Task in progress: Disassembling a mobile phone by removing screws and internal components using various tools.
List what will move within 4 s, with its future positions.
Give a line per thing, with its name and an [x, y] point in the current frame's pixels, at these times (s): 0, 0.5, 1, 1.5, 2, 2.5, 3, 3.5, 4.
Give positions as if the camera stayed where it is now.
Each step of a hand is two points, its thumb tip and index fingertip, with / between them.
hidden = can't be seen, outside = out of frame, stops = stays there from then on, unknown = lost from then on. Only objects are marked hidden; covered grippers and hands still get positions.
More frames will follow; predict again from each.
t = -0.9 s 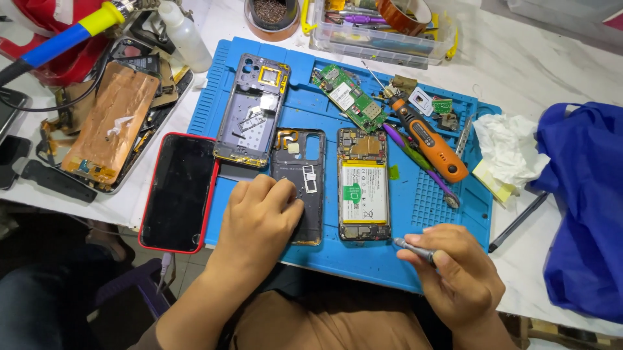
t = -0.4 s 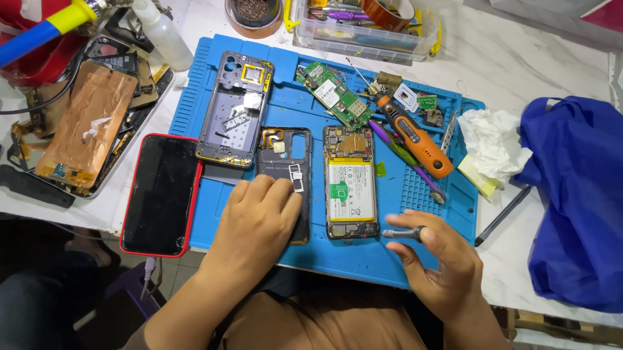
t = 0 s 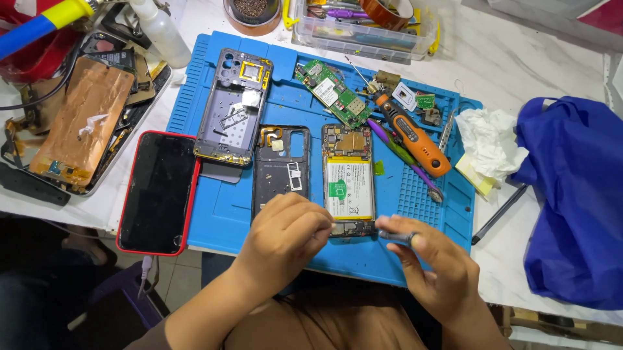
silver precision screwdriver: [398, 237] [437, 263] [428, 276] [428, 274] [432, 247] [414, 230] [403, 226] [399, 231] [394, 232]
left hand: [329, 219]/[320, 232] [359, 245]/[353, 241] [356, 245]/[348, 243] [356, 248]/[347, 240] [360, 251]/[355, 240] [358, 240]/[359, 235] [360, 240]/[358, 235] [288, 215]/[294, 203] [253, 196]/[260, 190]
right hand: [392, 246]/[414, 232] [446, 264]/[429, 244] [486, 293]/[414, 259] [466, 283]/[417, 253] [415, 246]/[490, 270] [402, 237]/[449, 233] [394, 235]/[428, 227] [398, 234]/[423, 232] [391, 245]/[422, 235]

